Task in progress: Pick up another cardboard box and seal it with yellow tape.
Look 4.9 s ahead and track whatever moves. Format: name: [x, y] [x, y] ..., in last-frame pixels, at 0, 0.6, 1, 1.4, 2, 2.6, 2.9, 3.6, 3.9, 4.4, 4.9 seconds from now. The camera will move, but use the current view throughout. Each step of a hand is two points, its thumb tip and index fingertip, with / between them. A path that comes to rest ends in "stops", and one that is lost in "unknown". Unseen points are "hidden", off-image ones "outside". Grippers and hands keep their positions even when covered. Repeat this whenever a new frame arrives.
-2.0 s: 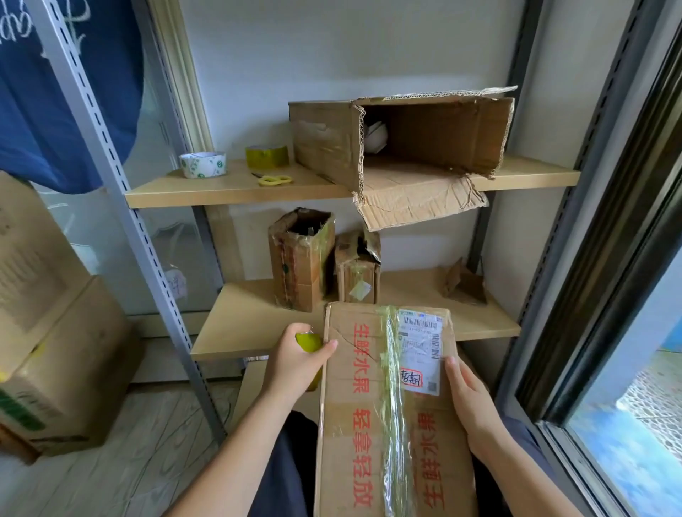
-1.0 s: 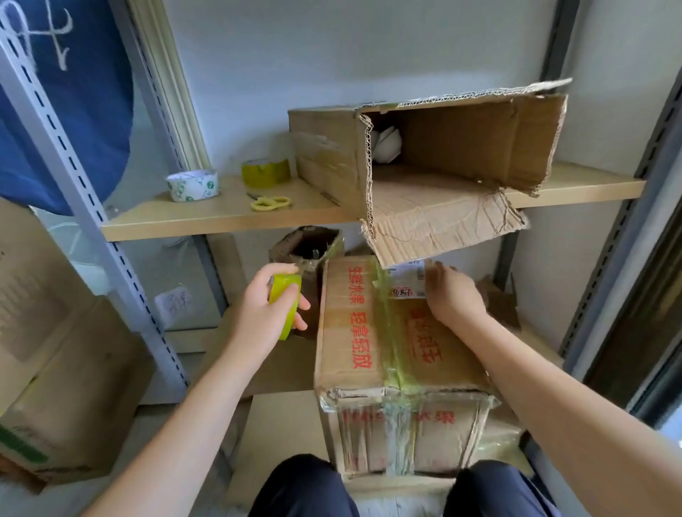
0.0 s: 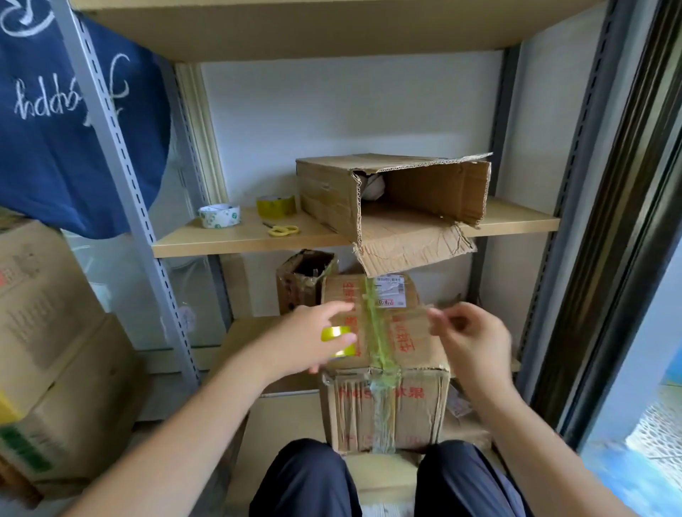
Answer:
yellow tape roll: [337, 342] [283, 382] [304, 384] [303, 385] [302, 384] [287, 381] [288, 374] [291, 377] [288, 382] [274, 389] [265, 390]
yellow-handled scissors: [280, 229] [280, 229] [280, 229] [280, 229] [280, 229] [280, 229] [280, 229] [267, 227] [289, 230] [305, 390] [304, 434]
left hand: [355, 330]/[356, 298] [305, 367]/[292, 369] [316, 371]/[307, 365] [313, 373]/[304, 374] [313, 373]/[300, 380] [301, 374]/[278, 378] [300, 372]/[277, 371] [300, 374]/[307, 358] [300, 377]/[303, 372] [297, 379]/[296, 385] [296, 377]/[296, 382]
right hand: [429, 309]/[433, 323] [463, 358]/[467, 372] [453, 364]/[459, 359] [434, 381]/[432, 362] [389, 394]/[377, 360] [323, 385]/[306, 365] [327, 378]/[312, 359] [274, 228]/[279, 243] [301, 222]/[303, 224] [287, 414]/[294, 425] [288, 433]/[312, 457]

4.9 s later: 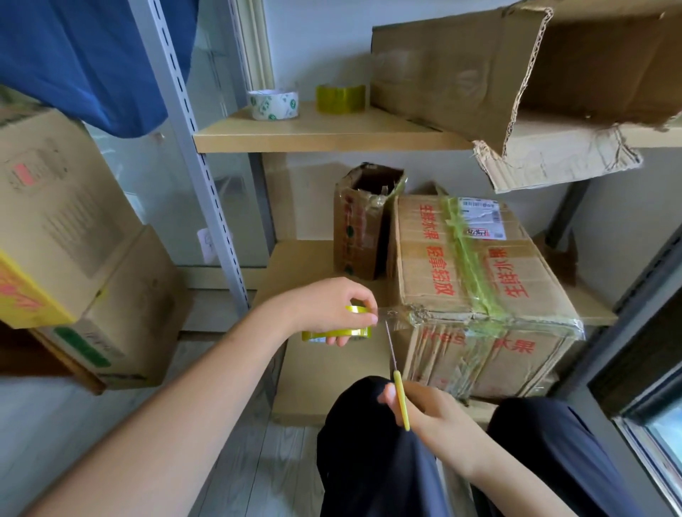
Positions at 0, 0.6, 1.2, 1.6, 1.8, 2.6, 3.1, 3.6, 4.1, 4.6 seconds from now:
yellow tape roll: [339, 325] [283, 329] [317, 321] [321, 336] [327, 333] [308, 243] [297, 212] [298, 207] [294, 199] [294, 199]
yellow-handled scissors: [397, 384] [377, 364] [345, 120] [361, 120] stops
left hand: [377, 315]/[375, 319] [318, 300]/[317, 309] [327, 276]/[332, 287] [332, 291]/[337, 303] [339, 289]/[345, 298] [306, 200]/[304, 197] [292, 155]/[296, 179] [291, 155]/[296, 169] [288, 226]/[287, 215] [464, 317]/[473, 286]
right hand: [388, 385]/[394, 403] [370, 378]/[367, 389] [372, 108]/[364, 114] [346, 163]/[347, 171] [399, 329]/[420, 337] [316, 169]/[305, 175] [295, 129]/[292, 128] [284, 123]/[306, 98] [444, 240]/[421, 236] [476, 314]/[462, 292]

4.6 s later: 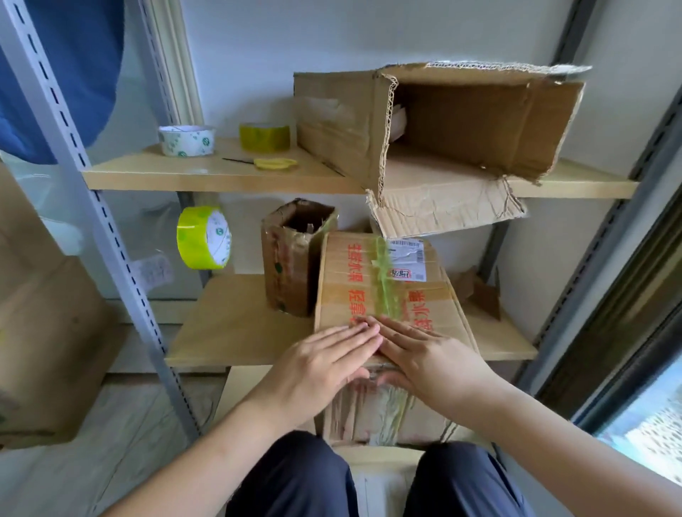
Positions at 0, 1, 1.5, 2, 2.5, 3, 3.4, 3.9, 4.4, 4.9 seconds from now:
cardboard box with red lettering and shipping label: [389, 330] [394, 350] [393, 348] [394, 342] [397, 349] [423, 370] [431, 368] [361, 362] [357, 371] [361, 376]
left hand: [367, 366]/[378, 332] [365, 314]/[351, 309] [358, 290]/[337, 292] [380, 252]/[366, 226] [374, 257]/[369, 246] [364, 275]/[347, 271] [347, 294]/[336, 303] [270, 338]/[247, 304] [319, 295]/[318, 287] [341, 362]/[320, 295]
right hand: [374, 364]/[372, 337] [423, 337]/[426, 328] [408, 295]/[431, 279] [394, 275]/[416, 241] [434, 350]/[482, 311] [483, 373]/[492, 379] [494, 353]/[504, 346] [390, 346]/[433, 269] [356, 303]/[381, 297] [350, 364]/[386, 289]

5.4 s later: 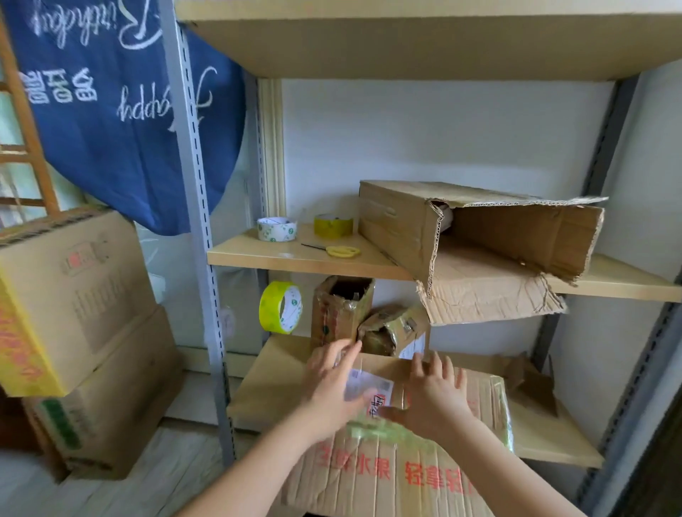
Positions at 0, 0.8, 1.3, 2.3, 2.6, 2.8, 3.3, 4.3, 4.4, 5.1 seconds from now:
cardboard box with red lettering and shipping label: [396, 437] [396, 437] [396, 437] [396, 437] [396, 437] [396, 437] [396, 437] [396, 437] [396, 437] [467, 424]
yellow tape roll: [280, 307] [273, 314] [266, 300] [336, 422] [356, 432] [365, 423] [299, 392] [284, 405] [285, 406] [321, 409]
left hand: [376, 384]/[360, 340] [288, 279]/[293, 282] [282, 262]/[286, 270] [383, 397]/[381, 381] [380, 412]/[399, 395] [401, 412]/[406, 386] [328, 379]/[291, 382] [296, 397]/[282, 413] [294, 398]/[280, 414] [363, 386]/[347, 406]
right hand: [377, 404]/[418, 344] [327, 305]/[316, 312] [277, 253]/[283, 263] [409, 376]/[402, 381] [439, 389]/[434, 388] [459, 396]/[455, 396] [527, 421]/[526, 422] [518, 443]/[561, 439] [490, 425]/[504, 413] [363, 367]/[407, 344]

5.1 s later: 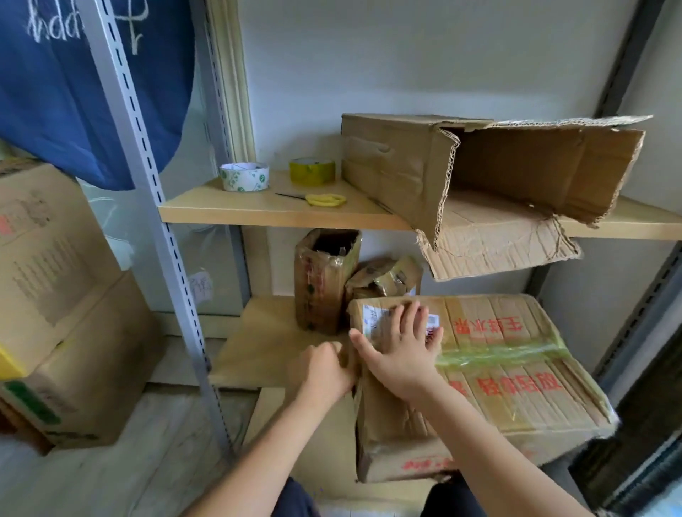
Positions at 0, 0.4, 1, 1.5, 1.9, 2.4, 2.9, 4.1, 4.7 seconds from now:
cardboard box with red lettering and shipping label: [469, 382] [463, 374] [442, 368] [428, 359] [421, 356] [443, 360] [382, 384] [440, 428] [453, 405]
yellow tape roll: [310, 375] [332, 373] [292, 450] [319, 427] [341, 424] [349, 429] [274, 403] [293, 447] [308, 430]
left hand: [355, 348]/[339, 371] [340, 357]/[338, 370] [326, 409]/[296, 438] [331, 404]/[313, 420] [360, 406]/[333, 423] [360, 385]/[367, 403] [285, 378]/[281, 369] [310, 426]/[308, 447] [316, 405]/[308, 427]
right hand: [355, 330]/[401, 301] [354, 342]/[379, 297] [353, 346]/[369, 297] [354, 335]/[368, 291] [352, 345]/[371, 294] [356, 344]/[370, 282] [402, 326]/[398, 253] [320, 392]/[334, 319] [377, 347]/[382, 290]

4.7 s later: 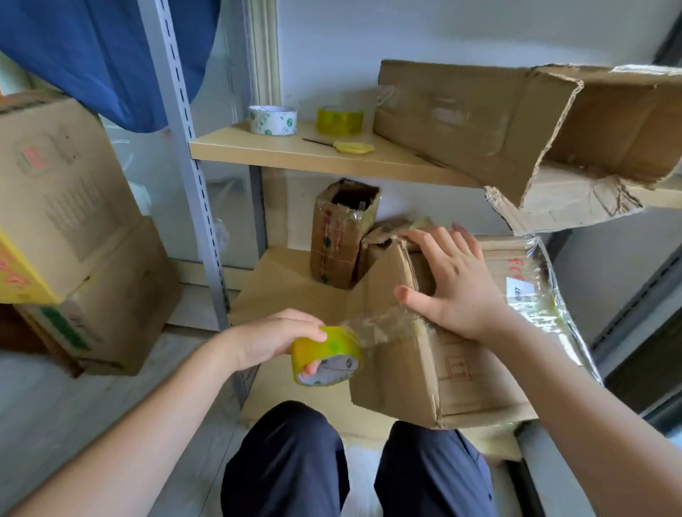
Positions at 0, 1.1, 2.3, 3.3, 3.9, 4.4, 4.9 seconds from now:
cardboard box with red lettering and shipping label: [464, 336] [551, 359] [508, 330] [512, 307] stops
yellow tape roll: [325, 356] [452, 352] [398, 296] [356, 318] [382, 339] stops
left hand: [333, 335]/[325, 354] [487, 342]/[444, 347] [433, 289]/[390, 282] [380, 298]/[351, 316] [392, 315]/[374, 327] [379, 331]/[376, 340] [375, 316]/[405, 336]
right hand: [394, 288]/[402, 238] [671, 306]/[680, 334] [603, 287]/[612, 307] [410, 266]/[433, 229] stops

